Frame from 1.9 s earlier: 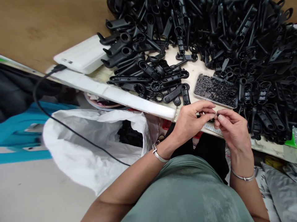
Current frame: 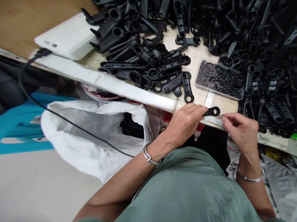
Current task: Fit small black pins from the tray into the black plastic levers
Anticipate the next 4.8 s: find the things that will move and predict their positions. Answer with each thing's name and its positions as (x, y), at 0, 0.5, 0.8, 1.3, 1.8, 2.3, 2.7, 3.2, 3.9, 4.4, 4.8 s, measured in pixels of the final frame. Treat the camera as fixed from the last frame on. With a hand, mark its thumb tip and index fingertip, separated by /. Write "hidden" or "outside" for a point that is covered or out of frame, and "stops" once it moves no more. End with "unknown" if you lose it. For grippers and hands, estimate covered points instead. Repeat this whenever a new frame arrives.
black plastic lever: (208, 112) (207, 112) (207, 112) (206, 112) (205, 112) (210, 112) (217, 113) (219, 113) (261, 77) hidden hidden
black plastic lever: (187, 87) (187, 87) (187, 87) (187, 87) (187, 87) (187, 87) (187, 87) (187, 87) (189, 89) (204, 98) (208, 108)
small black pin: (222, 117) (216, 112) hidden hidden hidden hidden hidden hidden hidden hidden hidden
left hand: (203, 115)/(207, 114) (204, 115)/(207, 115) (203, 115)/(207, 115) (200, 116)/(209, 117) (201, 116)/(209, 119) (206, 116)/(212, 113) (211, 120)/(218, 115) (214, 124)/(221, 114) (187, 94)/(196, 95) (205, 99)/(212, 98) (202, 109)/(207, 103)
right hand: (224, 117)/(221, 119) (218, 115)/(216, 118) (216, 116)/(216, 122) (216, 113)/(215, 119) (219, 115)/(216, 118) (223, 112)/(225, 106) (218, 114)/(223, 106) (219, 110)/(220, 100) (266, 76)/(258, 67) (261, 89)/(254, 81) (229, 89)/(226, 90)

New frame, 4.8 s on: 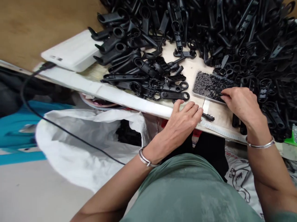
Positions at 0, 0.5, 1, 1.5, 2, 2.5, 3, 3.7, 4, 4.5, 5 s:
small black pin: hidden hidden hidden (220, 104) (208, 118) (207, 117) (214, 117) (221, 113) stops
left hand: (198, 116)/(203, 111) (196, 119)/(198, 120) (199, 118)/(201, 114) (198, 118)/(201, 115) (199, 119)/(201, 115) (199, 119)/(200, 114) (198, 118)/(202, 113) (201, 84)/(201, 93) (200, 82)/(200, 90) (196, 84)/(201, 90) (198, 84)/(199, 90)
right hand: (223, 97)/(220, 98) (218, 96)/(218, 97) (222, 95)/(219, 96) (221, 108)/(218, 105) (209, 120)/(206, 120) (208, 119)/(206, 122) (215, 117)/(214, 116) (221, 115)/(220, 112) (218, 118)/(217, 116) (219, 118)/(217, 115) (218, 116)/(216, 113)

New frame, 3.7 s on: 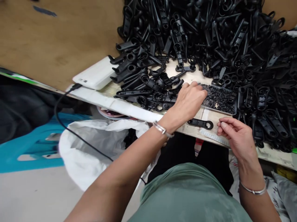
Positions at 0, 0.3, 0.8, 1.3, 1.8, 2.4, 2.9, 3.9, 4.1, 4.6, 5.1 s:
small black pin: (220, 121) (217, 124) (218, 124) (218, 122) (222, 114) (215, 111) (215, 113) (216, 115) (214, 115) (213, 128) (208, 127)
left hand: (200, 94)/(200, 102) (200, 92)/(201, 99) (196, 94)/(201, 99) (197, 94)/(199, 100) (213, 106)/(212, 103) (219, 114)/(214, 110) (221, 117)/(214, 113) (217, 118)/(217, 116) (213, 119)/(214, 117) (195, 129)/(196, 130) (195, 130)/(196, 132)
right hand: (220, 123)/(220, 121) (218, 126)/(216, 124) (218, 126)/(216, 123) (217, 124)/(215, 122) (220, 116)/(223, 112) (216, 113)/(218, 110) (215, 115)/(216, 113) (217, 117)/(214, 115) (216, 117)/(213, 116) (215, 129)/(211, 131) (209, 129)/(206, 131)

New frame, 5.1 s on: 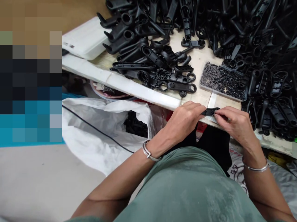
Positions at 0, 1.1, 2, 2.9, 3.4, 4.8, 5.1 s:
black plastic lever: (209, 112) (212, 114) (209, 113) (207, 114) (211, 115) (211, 114) (219, 116)
small black pin: (215, 112) (221, 117) hidden hidden hidden hidden hidden
left hand: (202, 115)/(203, 116) (205, 116)/(203, 121) (204, 116)/(206, 119) (207, 119)/(211, 119) (205, 119)/(212, 116) (203, 118)/(212, 116) (205, 120)/(220, 116)
right hand: (216, 114)/(212, 116) (223, 119)/(221, 120) (219, 118)/(216, 120) (223, 117)/(217, 122) (229, 123)/(227, 118) (221, 116)/(221, 121) (234, 120)/(228, 116)

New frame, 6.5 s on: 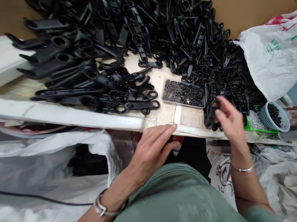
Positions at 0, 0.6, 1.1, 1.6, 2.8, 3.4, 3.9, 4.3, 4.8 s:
black plastic lever: (213, 114) (221, 90) hidden hidden hidden hidden hidden hidden hidden
black plastic lever: (142, 105) (140, 104) (143, 106) hidden (170, 121) (172, 121) stops
left hand: (173, 139)/(177, 125) (138, 114)/(142, 115) (137, 105)/(141, 114) unknown
right hand: (214, 110)/(213, 96) (223, 84)/(218, 79) (181, 124)/(179, 124) (176, 120)/(176, 122) (180, 137)/(183, 144) (183, 120)/(177, 118) (182, 120)/(177, 121) (184, 118)/(179, 118) (199, 107)/(196, 104)

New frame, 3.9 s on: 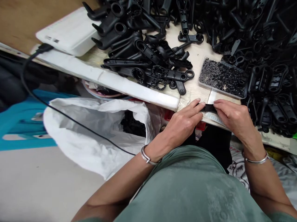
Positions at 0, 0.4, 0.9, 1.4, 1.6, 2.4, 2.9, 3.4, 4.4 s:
small black pin: hidden hidden hidden hidden hidden (230, 106) (221, 110) (219, 110) (218, 112)
left hand: (196, 115)/(200, 120) (197, 115)/(200, 120) (200, 116)/(202, 119) (207, 108)/(209, 109) (207, 106)/(210, 108) (220, 110)/(224, 110) (218, 113)/(222, 113) (214, 111)/(219, 113) (213, 114)/(216, 115)
right hand: (217, 108)/(210, 108) (220, 106)/(213, 106) (241, 97)/(237, 94) (231, 88)/(231, 89) (232, 88)/(230, 90) (233, 104)/(231, 102) (222, 110)/(222, 106) (218, 107)/(218, 115) (219, 113)/(216, 116)

